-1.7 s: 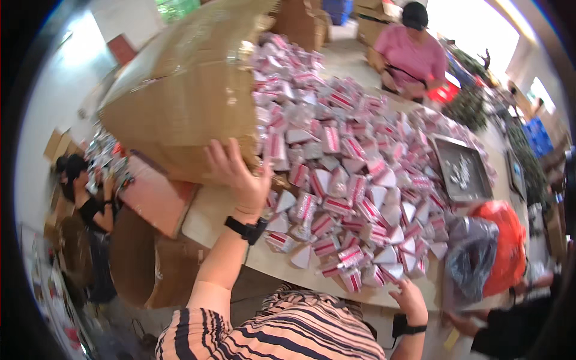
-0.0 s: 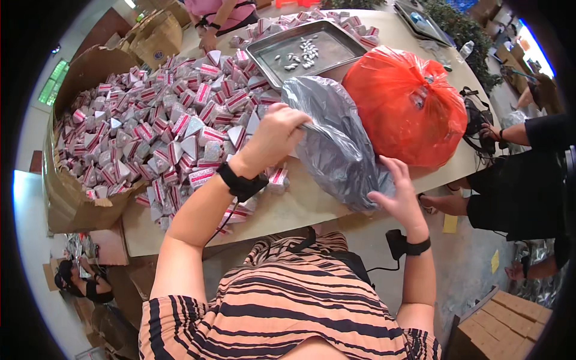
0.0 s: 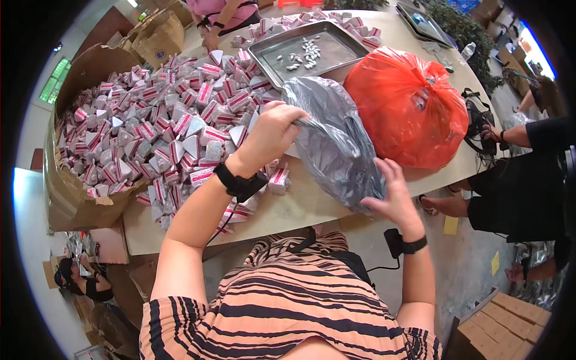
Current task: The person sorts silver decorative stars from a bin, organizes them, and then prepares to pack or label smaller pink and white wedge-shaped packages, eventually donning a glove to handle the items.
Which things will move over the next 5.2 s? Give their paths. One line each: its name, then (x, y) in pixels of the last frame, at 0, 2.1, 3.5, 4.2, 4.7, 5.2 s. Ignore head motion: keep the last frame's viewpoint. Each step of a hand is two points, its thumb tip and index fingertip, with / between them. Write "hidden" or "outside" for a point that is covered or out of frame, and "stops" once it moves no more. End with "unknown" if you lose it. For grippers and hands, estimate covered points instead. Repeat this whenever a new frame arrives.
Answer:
gray plastic bag: (335, 144) outside outside hidden hidden hidden
full red plastic bag: (409, 108) (445, 148) outside (272, 348) stops
right hand: (371, 202)/(378, 167) (476, 75)/(487, 84) (338, 346)/(337, 347) (323, 217)/(320, 211) (327, 225)/(330, 219) (373, 278)/(378, 276)

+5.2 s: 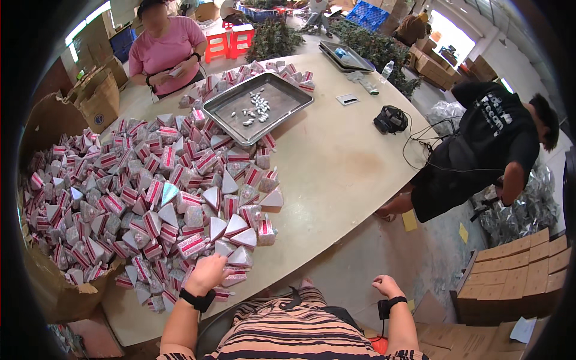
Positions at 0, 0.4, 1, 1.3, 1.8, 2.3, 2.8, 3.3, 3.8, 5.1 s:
metal tray with small white pieces: (257, 106) (257, 106) (257, 106) (257, 106) (257, 106) (257, 106) (257, 106) (251, 110) (256, 108) (200, 143)
left hand: (230, 273)/(222, 264) (268, 261)/(260, 253) (316, 249)/(306, 245) (307, 246)/(296, 243) (295, 240)/(284, 235) (286, 192)/(284, 184) (275, 151)/(262, 147) (233, 143)/(231, 151) (242, 137)/(243, 148) (202, 178)/(211, 188)
right hand: (373, 285)/(375, 282) (374, 259)/(374, 255) (384, 193)/(381, 189) (378, 200)/(375, 194) (375, 181)/(371, 176) (365, 193)/(362, 185) (372, 187)/(369, 178) (361, 204)/(358, 182) stops

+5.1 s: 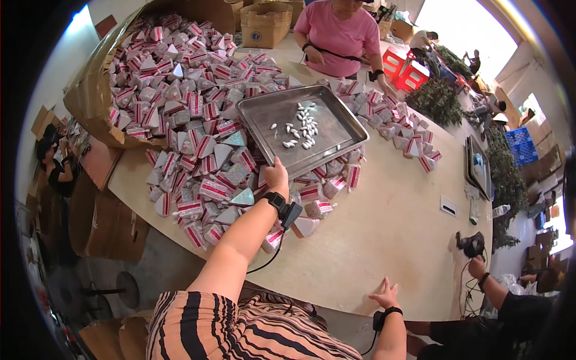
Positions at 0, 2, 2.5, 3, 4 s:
white work glove with green cuff: (473, 211) (473, 211) (470, 214) (460, 213) (485, 222)
left hand: (274, 155)/(276, 168) (402, 237)/(404, 226) (400, 243)/(401, 228) stops
right hand: (369, 299)/(388, 278) (462, 238)/(467, 230) (456, 223)/(455, 219) (449, 218)/(452, 211) (486, 233)/(484, 226)

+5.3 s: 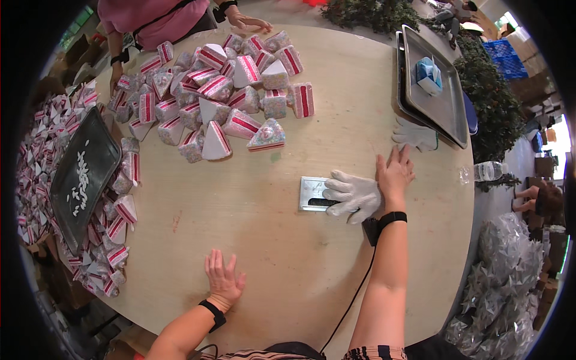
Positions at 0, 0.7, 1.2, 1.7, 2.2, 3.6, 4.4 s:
white work glove with green cuff: (354, 195) (354, 195) (354, 195) (354, 195) (354, 195) (301, 350) outside
white work glove with green cuff: (415, 135) (407, 199) (396, 200) (401, 195) (399, 194) (397, 214) (397, 214)
right hand: (381, 158)/(398, 149) (457, 202)/(445, 181) (443, 200)/(437, 187) (408, 208)/(424, 205) (411, 204)/(413, 205) (338, 330)/(321, 315) outside

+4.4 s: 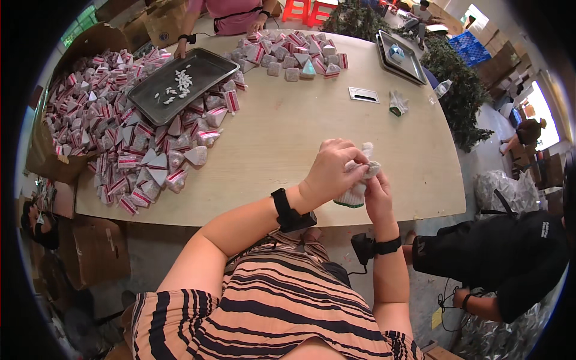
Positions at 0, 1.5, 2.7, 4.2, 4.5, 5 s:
white work glove with green cuff: (357, 176) (286, 180) (260, 155) (266, 144) (247, 145) (212, 143)
left hand: (364, 168)/(362, 160) (273, 154)/(277, 159) (259, 160)/(255, 160) (271, 162)/(270, 152) (259, 161)/(257, 153) (205, 176)/(208, 168)
right hand: (370, 171)/(363, 161) (321, 176)/(317, 179) (266, 177)/(267, 176) (282, 130)/(272, 135) (241, 124)/(221, 128) (202, 139)/(184, 135)

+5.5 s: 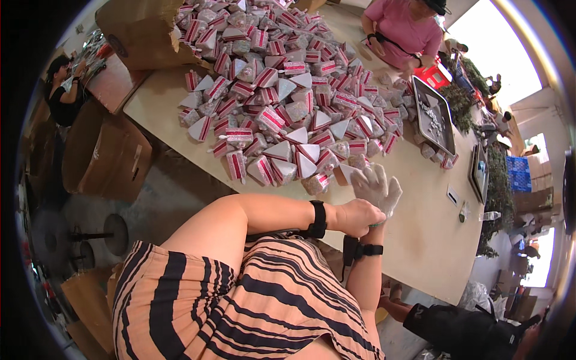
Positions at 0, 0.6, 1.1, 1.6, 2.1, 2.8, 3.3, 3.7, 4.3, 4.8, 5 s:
white work glove with green cuff: (376, 191) (382, 193) (364, 199) (370, 201) (384, 184) (393, 187) (388, 183) (381, 183) (384, 194) (356, 183) (361, 191)
left hand: (365, 224)/(372, 221) (371, 213)/(379, 204) (361, 213)/(360, 212) (362, 194)/(366, 191) (384, 211)/(387, 208) (380, 199)/(383, 193) (378, 206)/(374, 205) (373, 197)/(385, 190) (373, 208)/(375, 207) (314, 181)/(314, 179) (328, 184)/(326, 180)
right hand: (394, 182)/(378, 165) (381, 184)/(379, 175) (355, 186)/(346, 188) (350, 180)/(351, 184) (376, 171)/(378, 166) (413, 184)/(403, 169) (400, 170)/(392, 165) (368, 172)/(370, 168) (384, 180)/(382, 178) (348, 180)/(359, 166) (351, 184)/(357, 173)

